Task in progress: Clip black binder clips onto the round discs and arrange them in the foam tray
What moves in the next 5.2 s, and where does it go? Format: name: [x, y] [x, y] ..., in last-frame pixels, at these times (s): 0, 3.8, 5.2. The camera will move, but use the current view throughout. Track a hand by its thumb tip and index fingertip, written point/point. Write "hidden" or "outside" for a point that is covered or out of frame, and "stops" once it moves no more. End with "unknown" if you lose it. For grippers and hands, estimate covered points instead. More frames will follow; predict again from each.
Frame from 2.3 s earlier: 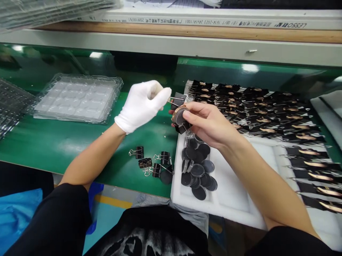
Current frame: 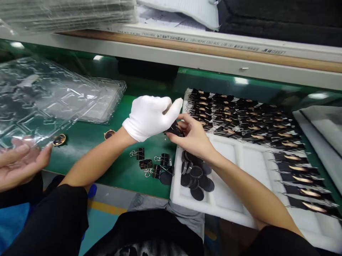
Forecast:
rose-gold watch case: [110, 134] [127, 134] [185, 116]
black round disc: hidden [182, 149] [184, 118]
left hand: [177, 100]/[162, 118] [127, 139]/[129, 127] [177, 117]/[171, 117]
right hand: [167, 136]/[170, 124] [182, 148]/[187, 151] [182, 119]/[183, 112]

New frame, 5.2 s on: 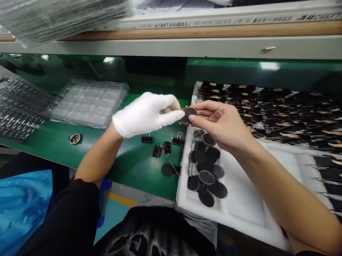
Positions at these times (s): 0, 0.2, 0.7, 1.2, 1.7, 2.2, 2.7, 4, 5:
rose-gold watch case: [188, 114] [189, 116] [190, 118] [190, 123] [198, 128] [217, 89] [208, 94] [198, 113] [210, 114]
black round disc: [188, 116] [190, 115] [190, 118] [191, 123] [198, 130] [218, 90] [209, 96] [199, 114] [210, 114]
black binder clip: [147, 139] [147, 139] [150, 138] [190, 106] [194, 113] [192, 108] [195, 106] [196, 124] [221, 115]
black binder clip: [167, 148] [167, 148] [167, 148] [167, 148] [167, 148] [167, 148] [167, 148] [197, 98] [198, 112]
left hand: [180, 115]/[174, 115] [154, 134]/[138, 131] [158, 130]/[139, 131] [191, 94]/[166, 108] [193, 125]/[169, 125] [189, 114]/[166, 119] [192, 113]/[169, 121] [191, 96]/[172, 106] [190, 109]/[169, 117]
right hand: [185, 118]/[187, 110] [187, 116]/[190, 109] [186, 118]/[187, 114] [191, 126]/[188, 117] [199, 134]/[198, 126] [219, 91]/[214, 89] [207, 98]/[204, 94] [200, 112]/[196, 108] [200, 126]/[204, 118]

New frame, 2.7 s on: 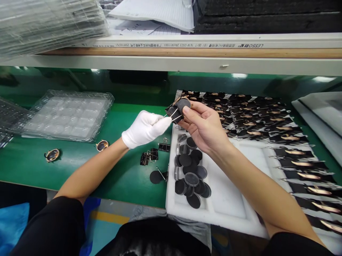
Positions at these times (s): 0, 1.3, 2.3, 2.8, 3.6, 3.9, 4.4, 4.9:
rose-gold watch case: [182, 105] [175, 122] [188, 121] [189, 125] [188, 123] [202, 136] [205, 148] [275, 145]
black round disc: [183, 106] [176, 122] [188, 121] [188, 124] [188, 125] [201, 139] [204, 151] [274, 147]
black binder clip: [175, 114] [180, 130] [196, 121] [195, 124] [198, 123] [215, 138] [219, 153] [295, 148]
black binder clip: [153, 154] [176, 107] [177, 120] [179, 125] [179, 123] [193, 138] [195, 149] [256, 145]
left hand: [171, 121]/[152, 130] [169, 106]/[153, 116] [169, 117]/[151, 126] [172, 122]/[153, 129] [180, 120]/[167, 133] [191, 140]/[175, 145] [194, 154]/[186, 157] [187, 138]/[190, 134]
right hand: [181, 108]/[181, 104] [176, 120]/[174, 116] [180, 132]/[184, 125] [180, 133]/[182, 129] [185, 133]/[176, 113] [205, 146]/[198, 137] [204, 161]/[198, 149] [268, 148]/[267, 142]

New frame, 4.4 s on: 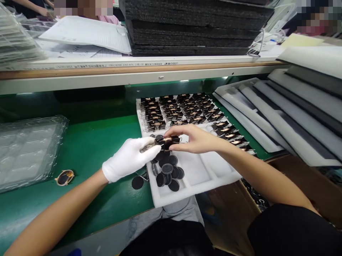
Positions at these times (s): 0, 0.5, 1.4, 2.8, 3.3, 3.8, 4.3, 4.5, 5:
rose-gold watch case: [167, 140] [210, 124] [204, 129] hidden hidden hidden hidden hidden hidden
black round disc: [167, 143] [210, 126] [204, 130] hidden hidden hidden hidden hidden hidden
black binder clip: [175, 140] [218, 123] [211, 129] hidden hidden hidden hidden hidden hidden
black binder clip: [160, 144] [201, 128] [197, 131] hidden hidden hidden hidden hidden hidden
rose-gold watch case: [65, 178] [65, 178] hidden [66, 181] [122, 139] [138, 122] [141, 123] [141, 122] [141, 129]
black round disc: hidden hidden hidden hidden [138, 132] [139, 123] [141, 124] [143, 123] [143, 130]
black binder clip: [122, 163] [122, 163] [122, 163] [122, 163] [122, 163] [122, 163] [122, 163] [129, 163] [127, 127]
left hand: [160, 148]/[157, 153] [151, 137]/[154, 134] [144, 141]/[146, 135] [78, 179]/[64, 172] [133, 144]/[123, 118] [147, 135]/[136, 103] [138, 157]/[124, 156] [129, 173]/[120, 170] [122, 119]/[116, 139]
right hand: [169, 150]/[163, 143] [207, 127]/[206, 124] [202, 132]/[199, 123] unknown

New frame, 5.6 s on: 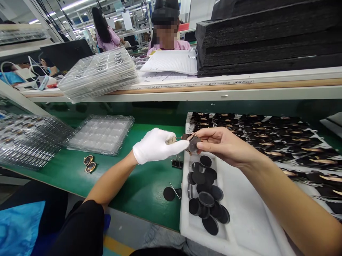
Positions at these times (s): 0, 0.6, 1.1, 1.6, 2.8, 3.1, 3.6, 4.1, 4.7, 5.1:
rose-gold watch case: [193, 144] [197, 126] [197, 127] [204, 123] [200, 136] [202, 144] [198, 141] [194, 138] [198, 142] [207, 150]
black round disc: [194, 144] [198, 126] [198, 127] [206, 123] [201, 136] [202, 144] [198, 141] [194, 139] [198, 144] [206, 153]
black binder clip: [186, 139] [187, 128] [188, 129] [208, 133] [210, 138] [211, 143] [205, 140] [200, 138] [206, 143] [216, 153]
black binder clip: [177, 164] [177, 164] [177, 164] [177, 162] [182, 132] [191, 142] [187, 135] [184, 137] [189, 143] [196, 152]
left hand: [186, 143]/[165, 148] [182, 129]/[171, 143] [184, 129]/[173, 143] [182, 155]/[172, 156] [179, 129]/[167, 140] [186, 141]/[173, 149] [182, 122]/[182, 141] [184, 132]/[179, 138] [190, 138]/[183, 145] [198, 149]/[194, 151]
right hand: [194, 146]/[189, 142] [197, 126]/[197, 123] [196, 128]/[195, 124] [205, 115]/[196, 121] [193, 137]/[194, 141] [195, 152]/[196, 150] [196, 135]/[190, 137] [191, 148]/[186, 131] [195, 155]/[193, 143] [207, 163]/[203, 153]

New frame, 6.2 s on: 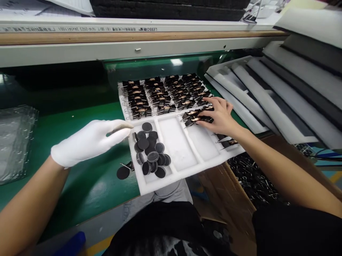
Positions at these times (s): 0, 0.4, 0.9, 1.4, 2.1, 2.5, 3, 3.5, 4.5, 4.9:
rose-gold watch case: outside outside outside outside [88, 157] [102, 126] [106, 133] [107, 126] [107, 154] [112, 150]
black round disc: hidden hidden hidden hidden [108, 134] [112, 126] [110, 131] [114, 124] [115, 151] [119, 147]
black binder clip: [130, 166] [130, 166] [130, 166] [130, 166] [130, 166] [130, 166] [130, 166] [127, 163] [115, 139] [114, 137]
left hand: [130, 134]/[137, 128] [116, 135]/[118, 130] [54, 182]/[44, 171] [1, 216]/outside [97, 162]/[93, 153] [100, 121]/[106, 121] [109, 133]/[111, 129] [119, 161]/[118, 164] [121, 150]/[109, 159] [120, 145]/[113, 156]
right hand: [197, 121]/[198, 119] [178, 140]/[177, 136] [148, 145]/[150, 146] unknown

